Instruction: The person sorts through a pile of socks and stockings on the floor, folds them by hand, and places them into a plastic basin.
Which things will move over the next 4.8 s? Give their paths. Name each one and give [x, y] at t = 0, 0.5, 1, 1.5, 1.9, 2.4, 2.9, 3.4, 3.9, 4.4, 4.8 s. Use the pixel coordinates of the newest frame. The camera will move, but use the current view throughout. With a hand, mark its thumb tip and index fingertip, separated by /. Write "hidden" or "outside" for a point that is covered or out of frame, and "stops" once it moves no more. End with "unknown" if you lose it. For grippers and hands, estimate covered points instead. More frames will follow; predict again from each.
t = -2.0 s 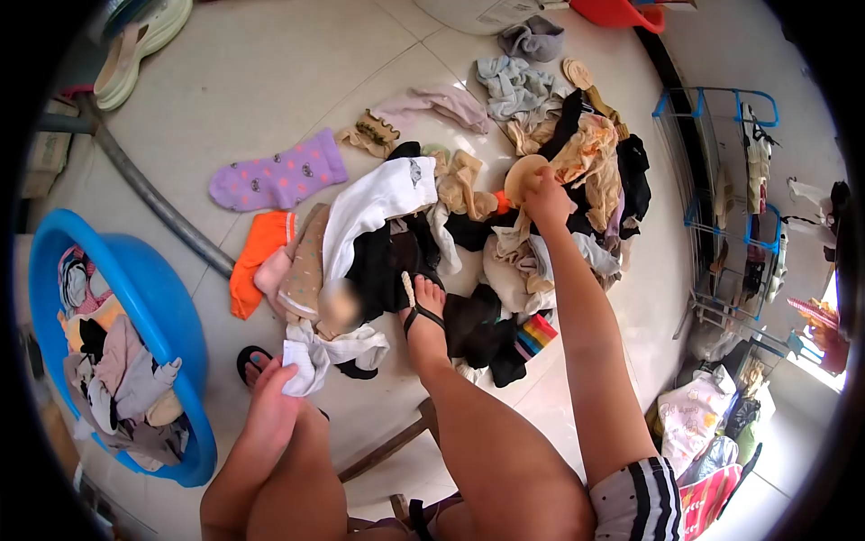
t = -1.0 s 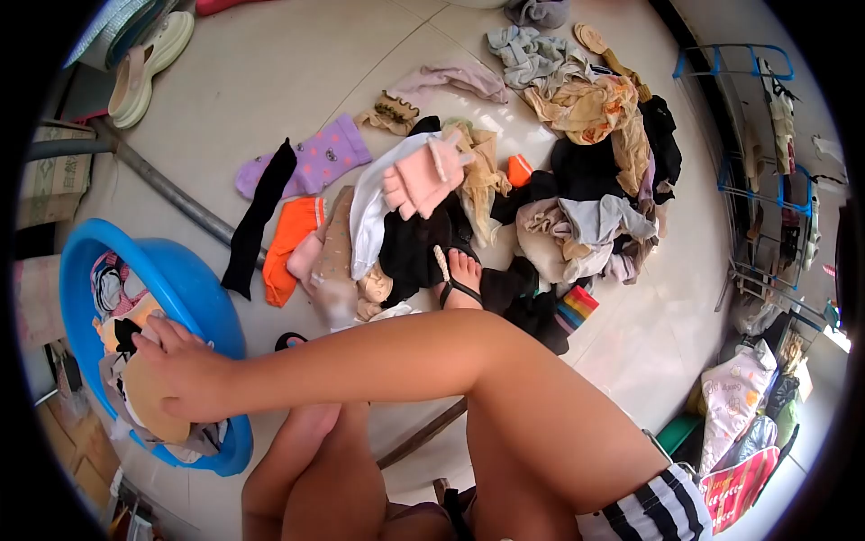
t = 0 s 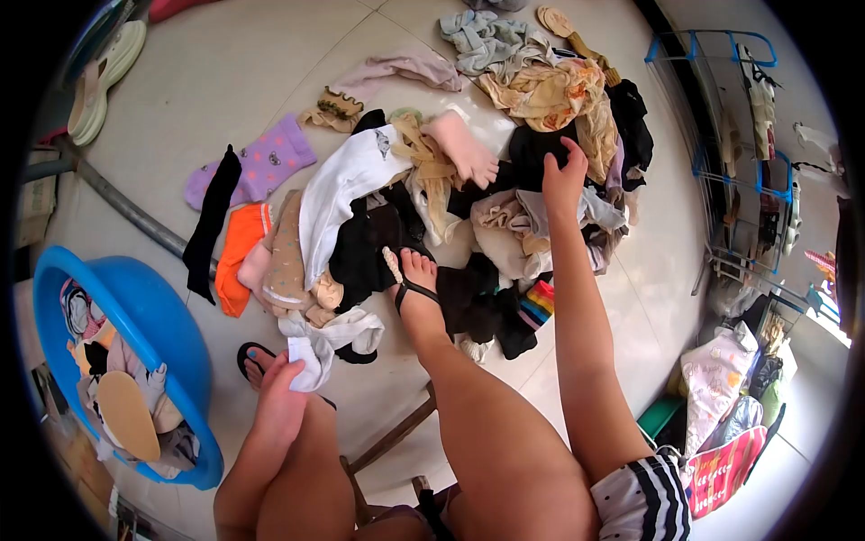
plain white sock: [328, 341] [334, 339] [327, 350] [338, 329] [348, 312] stops
pink fingerless glove: [462, 146] [481, 117] [481, 117] [481, 117] [481, 117] [475, 113] [360, 66] [365, 51] stops
black garment: [538, 151] [541, 149] [303, 279] [340, 326] [88, 447] [88, 397] stops
orange sock: [471, 159] [471, 159] [471, 159] [471, 159] [471, 159] [471, 159] [470, 167] [455, 127] stops
beige garment: [597, 135] [597, 135] [597, 135] [597, 135] [597, 135] [597, 135] [597, 135] [569, 116] [286, 314] [210, 393] [77, 366]
left hand: [298, 362]/[306, 344] [302, 352]/[308, 331] [301, 354]/[309, 337] [307, 366]/[227, 299] [110, 449]/[112, 447] [173, 393]/[148, 378] [239, 385]/[230, 356] [257, 379]/[252, 350] [262, 372]/[260, 333] [153, 419]/[150, 384] [123, 401]/[89, 390]
right hand: [550, 153]/[566, 139] [508, 161]/[513, 149] [384, 283]/[379, 266] [340, 504]/[260, 471] [423, 210]/[412, 169] [481, 136]/[487, 131] [467, 178]/[478, 142] [556, 139]/[590, 135] [354, 369]/[356, 358] [351, 361]/[331, 335] [551, 109]/[581, 114]

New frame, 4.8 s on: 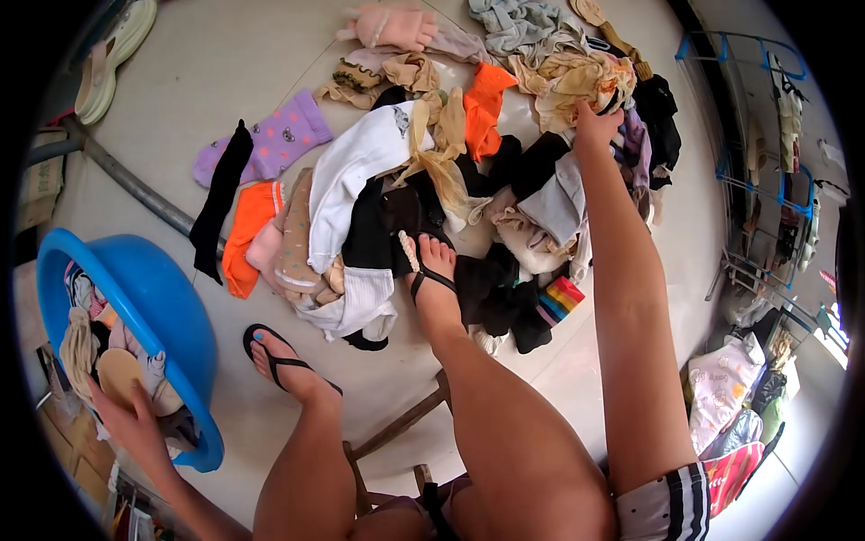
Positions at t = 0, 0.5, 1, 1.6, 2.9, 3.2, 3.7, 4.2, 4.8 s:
beige garment: [78, 349] [68, 294] stops
cream cloth with pink trim: [574, 84] [571, 74] [561, 64] [166, 371] hidden hidden hidden [250, 414] [105, 308]
light blue towel: [520, 23] [520, 23] [520, 23] [520, 23] [265, 259] [287, 295] [268, 224] [211, 348] [76, 271]
white printed cloth: hidden hidden hidden [553, 42] [553, 42] [545, 52] [165, 264] [121, 386] [70, 316]
left hand: [123, 385]/[89, 374] [149, 362]/[102, 340] [170, 365]/[122, 336] [211, 368]/[205, 311] [271, 334]/[268, 296] [301, 332]/[293, 298] [195, 325]/[228, 307] [139, 378]/[152, 337] [128, 295]/[119, 277]
right hand: [582, 98]/[612, 106] [584, 75]/[580, 77] [579, 64]/[574, 60] [339, 489]/[300, 471] [416, 76]/[415, 33] [518, 75]/[525, 60] [250, 384]/[228, 370] [297, 320]/[269, 261] [340, 313]/[308, 281]

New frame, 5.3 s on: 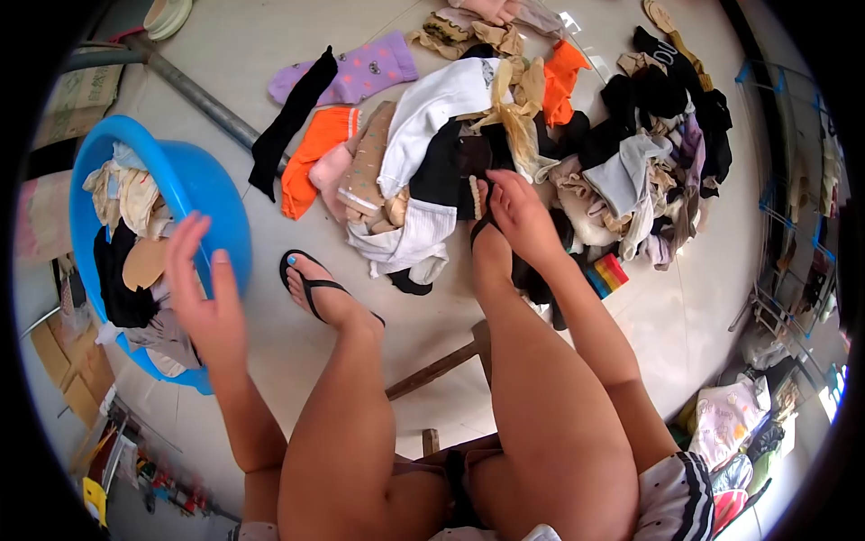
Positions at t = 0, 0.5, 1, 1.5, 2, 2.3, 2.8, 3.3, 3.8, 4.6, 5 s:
light grey sock: [626, 173] [642, 161] [483, 164] [538, 160] stops
bunch of beige and mauve stockings: [588, 203] [588, 203] [588, 203] [670, 154] [620, 110] [620, 110] [620, 110] [620, 110] hidden hidden hidden
fluffy white sock: hidden hidden [623, 200] [623, 200] [599, 192] [523, 206] [72, 250] [94, 219] stops
white sock with black logo: [430, 108] [430, 108] [430, 108] [430, 108] [430, 108] [430, 108] [430, 108] [430, 108] [430, 108] [430, 108] [447, 95]
white sock with black logo: hidden hidden hidden hidden [611, 171] [611, 171] [611, 171] [611, 171] [494, 175] [452, 190] [443, 160]
left hand: [220, 253]/[206, 217] [411, 295]/[428, 261] [412, 220]/[398, 185] [452, 236]/[461, 185] [448, 263]/[455, 208] [484, 251]/[494, 189] [93, 275]/[85, 275] [135, 253]/[99, 264] [416, 233]/[477, 233] [432, 196]/[429, 192] [406, 196]/[434, 149]
right hand: [497, 204]/[494, 176] [611, 194]/[619, 170] [549, 200]/[535, 151] [692, 181]/[685, 165] [591, 227]/[600, 212] [557, 300]/[542, 257] [636, 362]/[623, 303] [578, 174]/[585, 112] [531, 245]/[532, 223] [494, 94]/[499, 76] [505, 83]/[515, 63]

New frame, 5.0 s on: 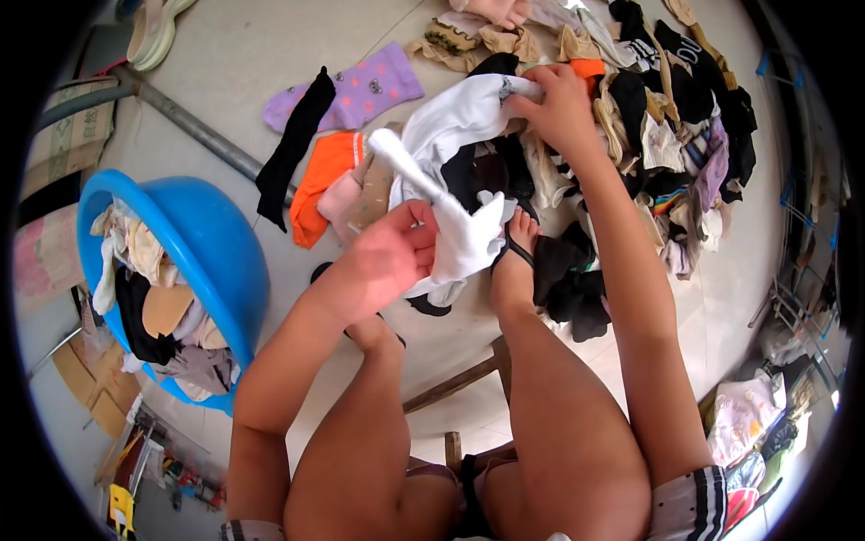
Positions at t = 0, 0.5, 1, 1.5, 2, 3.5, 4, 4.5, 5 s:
light grey sock: [557, 232] [557, 232] [557, 232] [557, 232] [557, 232] [557, 232] [427, 218] [415, 315] [421, 391]
white sock with black logo: [457, 115] [482, 240] [444, 202] [422, 217] [452, 391] [154, 347] [160, 354] stops
white sock with black logo: [453, 223] [414, 256] [391, 191] [375, 179] [423, 351] [139, 340] stops
left hand: [415, 264]/[443, 198] [381, 215]/[387, 141] [408, 232]/[410, 195] [337, 213]/[383, 174] [422, 491]/[469, 454] [171, 356]/[167, 355] [325, 331]/[263, 291] [410, 342]/[408, 328] [428, 410]/[412, 403]
right hand: [520, 99]/[530, 75] [456, 241]/[463, 187] [454, 207]/[439, 182] [479, 175]/[436, 164] [393, 265]/[378, 270] outside [466, 279]/[468, 261] [460, 288]/[452, 273] [450, 269]/[442, 240]

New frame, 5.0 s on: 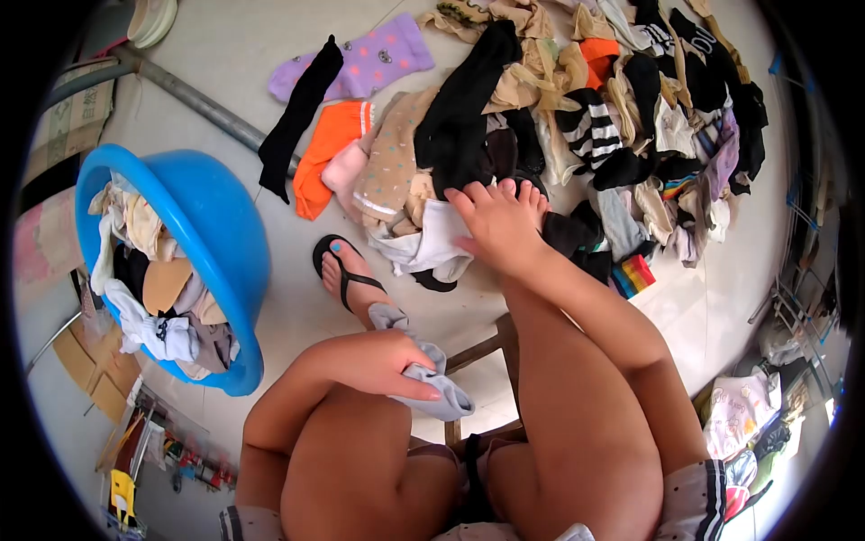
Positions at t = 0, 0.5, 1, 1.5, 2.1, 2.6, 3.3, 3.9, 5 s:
plain white sock: [439, 237] [580, 44] [498, 113] stops
light grey sock: [426, 368] [432, 367] [313, 205] [326, 113] stops
off-white sock: [557, 151] [557, 151] [557, 151] [557, 151] [552, 155] [560, 175] [464, 193] stops
purple dotted sock: [724, 149] [724, 149] [724, 149] [724, 149] [724, 149] [724, 149] [724, 149] [724, 149] [568, 187]
brown and blue striped sock: hidden hidden hidden [708, 139] [708, 139] [708, 139] [708, 139] [708, 139] [527, 155]
left hand: [433, 388]/[416, 380] [437, 389]/[422, 378] [259, 205]/[276, 176] [265, 371]/[267, 367] [372, 447]/[352, 431] [472, 329]/[456, 304] [497, 286]/[492, 249] [511, 321]/[513, 271] [381, 430]/[334, 392]
right hand: [458, 242]/[451, 211] [552, 109]/[557, 88] [462, 250]/[462, 242] [569, 182]/[593, 154] [552, 175]/[567, 168] [597, 207]/[588, 181] [556, 207]/[561, 188] [689, 222]/[697, 212] [623, 219]/[624, 193]

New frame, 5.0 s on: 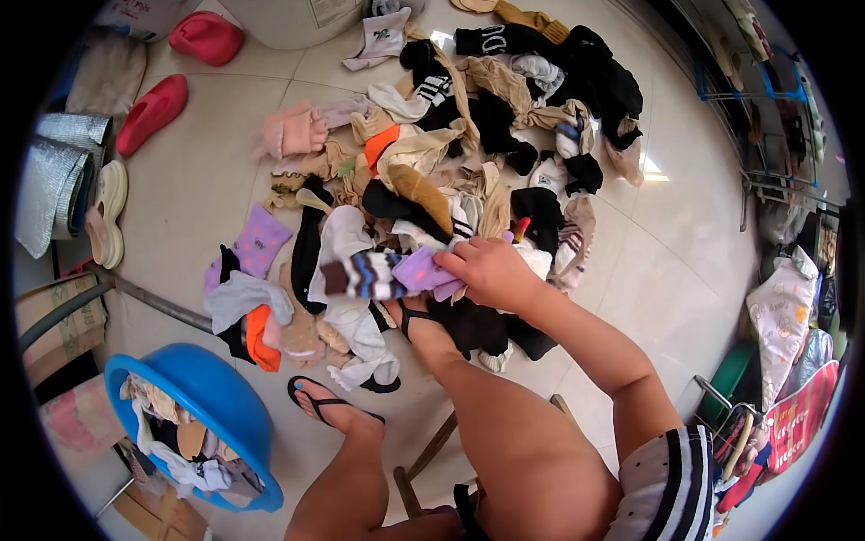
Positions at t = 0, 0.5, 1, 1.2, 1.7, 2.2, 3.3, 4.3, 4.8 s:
purple dotted sock: [426, 270] [435, 286] stops
brown and blue striped sock: [362, 276] [358, 308] stops
white sock with striped cuff: [412, 95] [411, 97] [507, 84] [472, 243] [309, 363] [280, 354] [279, 363] [288, 357] [290, 362]
white sock with striped cuff: hidden hidden hidden hidden hidden hidden [313, 294] [248, 352] [262, 350]
black sock with white stripes: [422, 221] [422, 221] [422, 221] [422, 221] [379, 253] [333, 289] [303, 258] stops
left hand: [327, 496]/[292, 476] [318, 492]/[299, 478] outside [299, 462]/[300, 424] [272, 376]/[288, 359] [265, 390]/[283, 362] [264, 389]/[252, 383] [249, 399]/[243, 365] [263, 393]/[252, 367]
right hand: [465, 278]/[447, 260] [447, 98]/[446, 78] [493, 99]/[489, 111] [383, 288]/[383, 264] [381, 269]/[375, 244] [368, 224]/[381, 180] [361, 282]/[340, 269] [265, 405]/[263, 382] [282, 404]/[267, 385]

